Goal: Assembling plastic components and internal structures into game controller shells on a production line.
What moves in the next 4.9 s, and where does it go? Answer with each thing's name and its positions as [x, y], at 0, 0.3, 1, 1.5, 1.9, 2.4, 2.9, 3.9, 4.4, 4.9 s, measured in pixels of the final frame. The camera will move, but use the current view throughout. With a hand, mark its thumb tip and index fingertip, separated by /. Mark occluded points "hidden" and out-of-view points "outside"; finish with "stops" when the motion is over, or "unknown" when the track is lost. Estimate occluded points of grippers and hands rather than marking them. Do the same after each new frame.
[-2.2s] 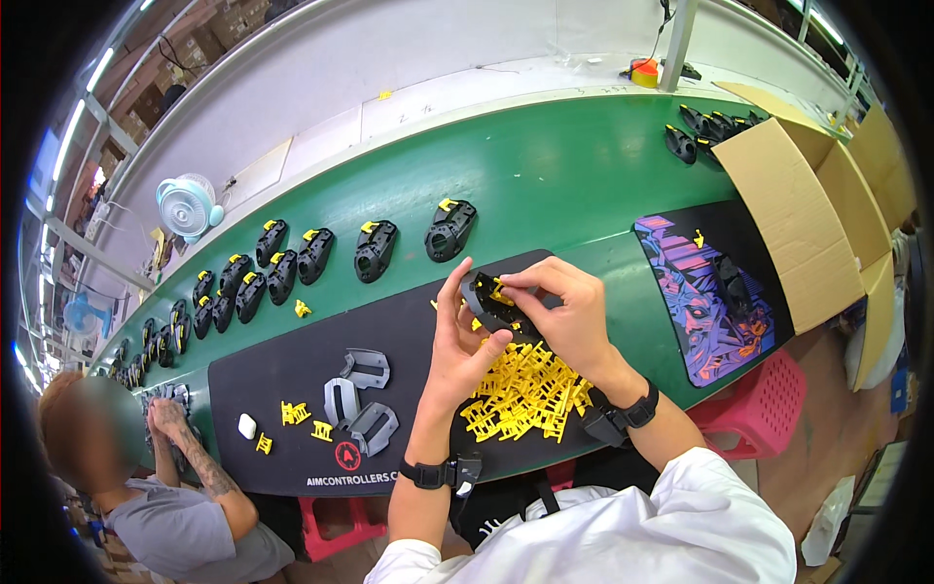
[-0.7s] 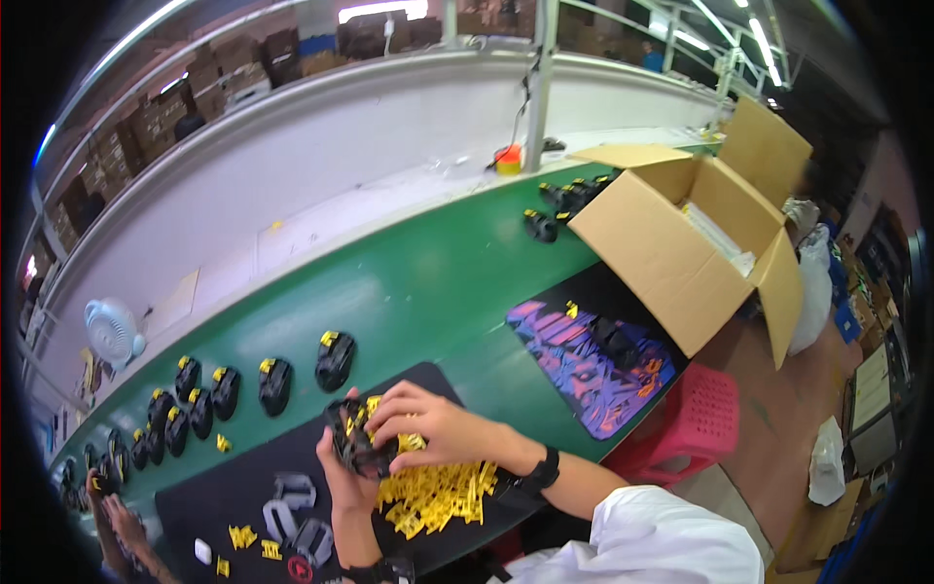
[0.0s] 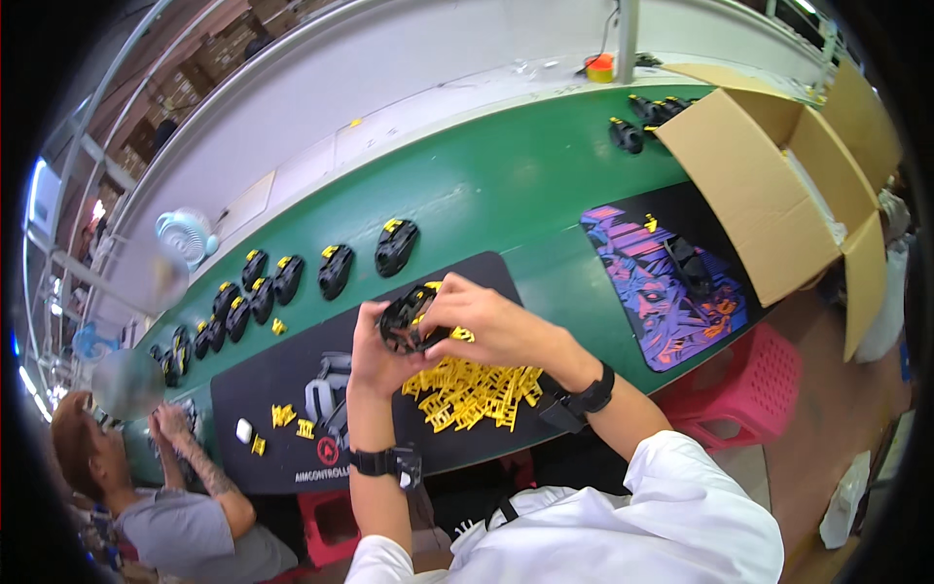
black plastic shell with yellow tab: [412, 320] [400, 243] [421, 236] stops
black plastic shell with yellow tab: [626, 134] [626, 134] [626, 134] [602, 140] [401, 255] [376, 298] [387, 293] [404, 302] [393, 313] [390, 320]
yellow ladder-shaped plastic insert: hidden hidden hidden hidden hidden [449, 268] [467, 255] [436, 291] [430, 308] [422, 309]
left hand: [378, 303]/[425, 298] [392, 224]/[405, 223] [409, 250]/[405, 240] [367, 281]/[375, 287] [396, 261]/[390, 244] [352, 284]/[377, 256] [389, 292]/[389, 253] [395, 290]/[405, 253] [386, 286]/[425, 260] [379, 300]/[437, 288]
right hand: [438, 359]/[429, 333] [455, 272]/[449, 254] [548, 205]/[556, 191] [605, 153]/[617, 135] [446, 246]/[445, 235] [458, 269]/[460, 254] [467, 263]/[459, 238] [454, 280]/[448, 268] [437, 316]/[440, 301] [432, 370]/[423, 342]

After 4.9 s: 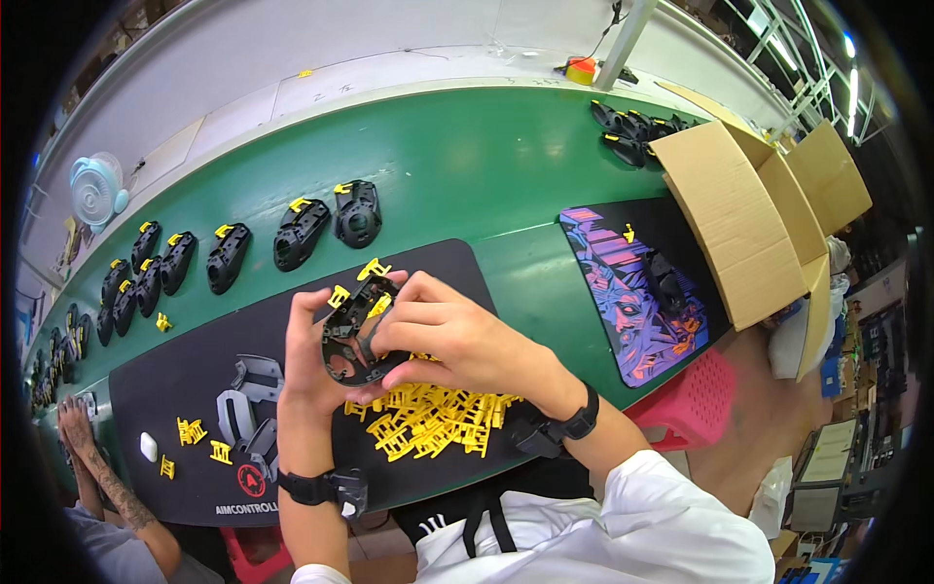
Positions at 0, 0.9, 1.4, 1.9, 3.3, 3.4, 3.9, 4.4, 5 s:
black plastic shell with yellow tab: [358, 330] [439, 198] [369, 215] stops
black plastic shell with yellow tab: hidden hidden [615, 140] [586, 144] [353, 267] [352, 268] [350, 264] [358, 283] [330, 295]
yellow ladder-shaped plastic insert: hidden hidden hidden hidden [362, 252] [361, 252] [356, 250] [361, 275] hidden
left hand: [318, 289]/[398, 277] [338, 272]/[353, 253] [347, 286]/[356, 272] [334, 279]/[347, 276] [332, 277]/[314, 222] [336, 279]/[315, 223] [350, 281]/[316, 224] [308, 271]/[324, 228] [302, 263]/[352, 239]
right hand: [393, 390]/[383, 352] [453, 196]/[454, 203] [606, 159]/[634, 132] [592, 157]/[595, 128] [373, 244]/[360, 229] [374, 244]/[362, 227] [365, 239]/[362, 225] [375, 262]/[362, 244] [359, 318]/[349, 288]

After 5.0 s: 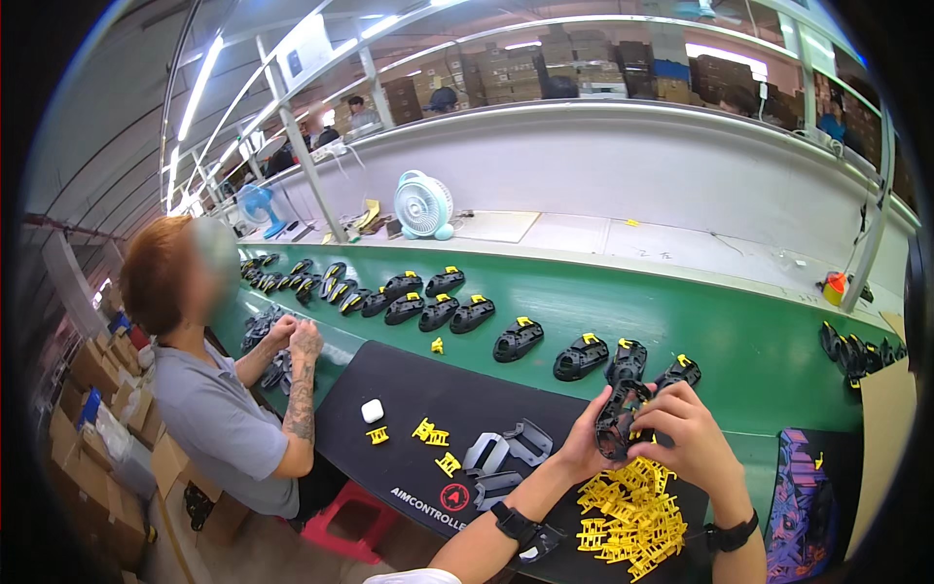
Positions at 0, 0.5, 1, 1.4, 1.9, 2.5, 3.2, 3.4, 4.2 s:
black plastic shell with yellow tab: [620, 419] [622, 424] [679, 369] [714, 361] [698, 359] stops
black plastic shell with yellow tab: hidden hidden hidden [823, 342] [823, 342] [823, 342] [819, 339] [792, 337] [638, 396]
yellow ladder-shaped plastic insert: hidden hidden hidden [623, 422] [637, 396] [766, 355] [806, 351] [779, 344] [647, 399]
left hand: [607, 387]/[644, 388] [605, 395]/[649, 402] [609, 383]/[604, 354] [617, 418]/[623, 399] [636, 407]/[630, 396] [629, 414]/[630, 403] [619, 423]/[623, 419] [614, 414]/[615, 412] [620, 396]/[628, 370]
right hand: [637, 444]/[645, 422] [629, 459]/[635, 436] [687, 382]/[695, 369] [719, 368]/[739, 371] [643, 413]/[646, 399] [765, 357]/[767, 362] [808, 349]/[811, 353] [778, 343]/[775, 348] [659, 396]/[662, 386]

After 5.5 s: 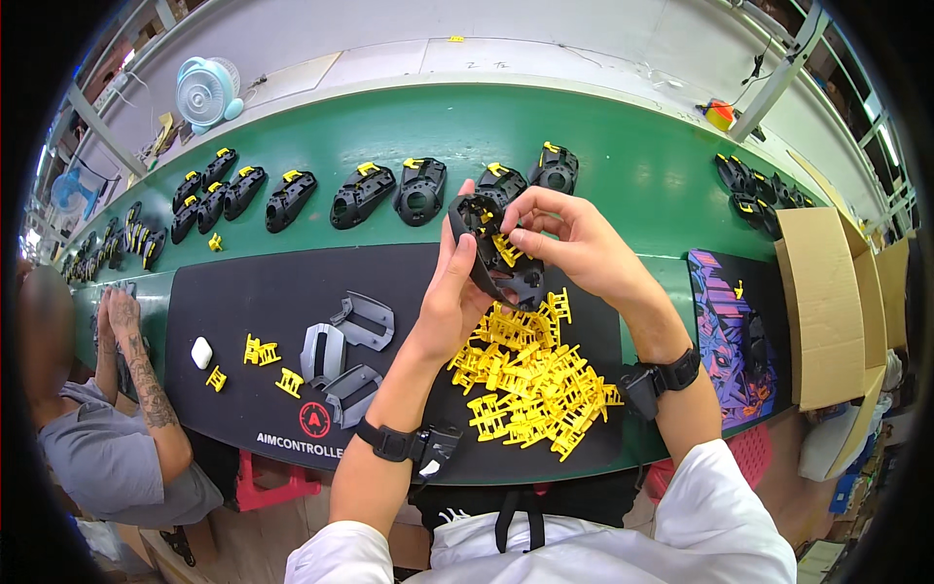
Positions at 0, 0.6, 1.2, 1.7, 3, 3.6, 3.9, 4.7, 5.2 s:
black plastic shell with yellow tab: [553, 171] [553, 171] [553, 171] [553, 171] [553, 171] [553, 171] [553, 171] [542, 207] [517, 242]
black plastic shell with yellow tab: [496, 253] [467, 263] [503, 212] [615, 177] [596, 182] stops
grey slotted top cover: [363, 320] [363, 320] [363, 320] [362, 313] [497, 256] [512, 280] [616, 147] [562, 186] [524, 232]
left hand: [461, 228]/[466, 187] [424, 227]/[481, 221] [404, 203]/[504, 206] [347, 302]/[341, 284] [499, 241]/[500, 245] [468, 225]/[517, 234] [517, 183]/[486, 166] [547, 236]/[528, 172] [506, 215]/[508, 220]
right hand: [512, 236]/[507, 231] [495, 324]/[492, 283] [523, 226]/[520, 201] [640, 183]/[646, 197] [513, 243]/[529, 237] [542, 246]/[497, 213] [631, 141]/[611, 113] [584, 164]/[580, 142] [526, 202]/[520, 178]

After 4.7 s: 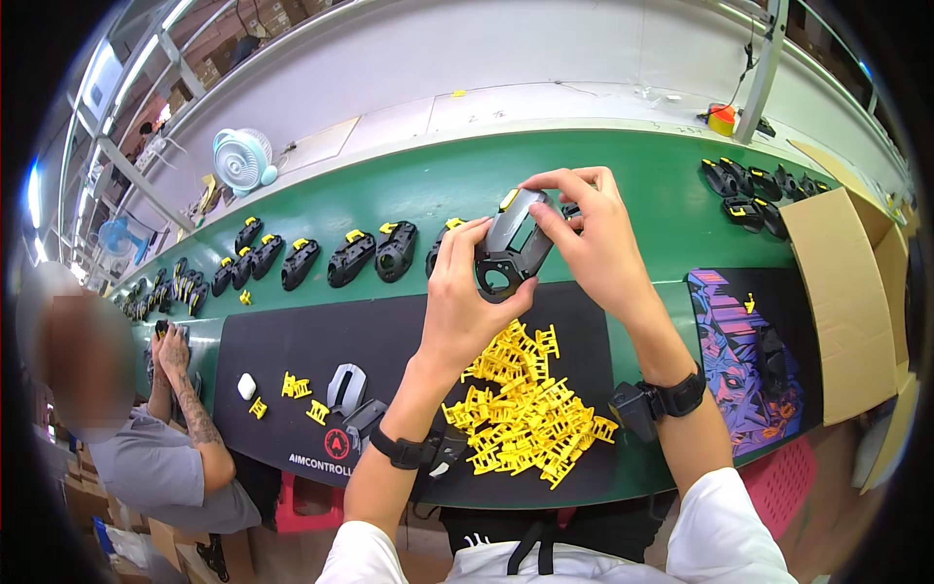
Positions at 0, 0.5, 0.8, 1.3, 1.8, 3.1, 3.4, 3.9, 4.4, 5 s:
black plastic shell with yellow tab: [509, 254] [481, 289] [476, 296] [486, 300] [483, 296] [470, 270] [480, 270] [506, 263] [489, 233] [459, 242]
grey slotted top cover: [515, 234] [476, 281] [470, 289] [479, 292] [472, 277] hidden hidden hidden [481, 230] [468, 237]
grey slotted top cover: [346, 388] [346, 388] [346, 388] [346, 388] [346, 388] [346, 388] [346, 388] [346, 388] [358, 381] [388, 356]
left hand: [523, 280]/[492, 225] [473, 266]/[482, 269] [472, 272]/[482, 269] [477, 276]/[487, 277] [434, 248]/[472, 247] [463, 275]/[473, 270] [474, 271]/[473, 264] [496, 297]/[460, 251] [365, 385]/[349, 371] [387, 321]/[405, 339]
right hand: [540, 208]/[537, 187] [484, 253]/[483, 231] [478, 266]/[490, 277] [482, 264]/[495, 275] [517, 266]/[477, 229] [490, 274]/[497, 270] [498, 274]/[507, 267] [512, 245]/[511, 227] [514, 247]/[489, 223] [397, 330]/[421, 330]

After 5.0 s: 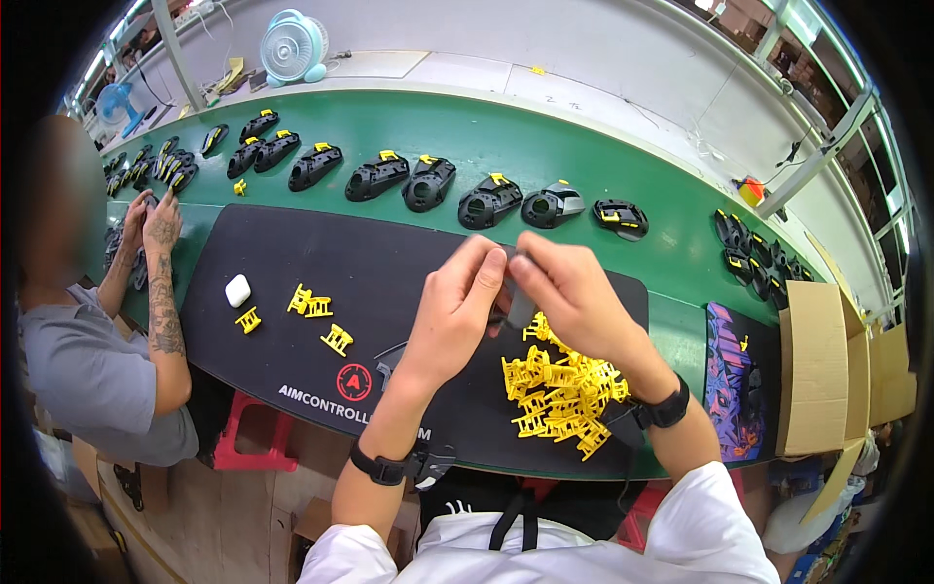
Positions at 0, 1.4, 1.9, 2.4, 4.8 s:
black plastic shell with yellow tab: [489, 201] [589, 252] [612, 291] [620, 298] [607, 250]
grey slotted top cover: [511, 292] [620, 230] [647, 286] [654, 294] hidden
left hand: [502, 254]/[504, 278] [597, 283]/[587, 215] [630, 274]/[607, 254] [633, 288]/[614, 263] [619, 256]/[602, 236]
right hand: [513, 266]/[532, 274] [634, 230]/[633, 214] [659, 279]/[639, 257] [665, 276]/[635, 282] [644, 256]/[642, 246]

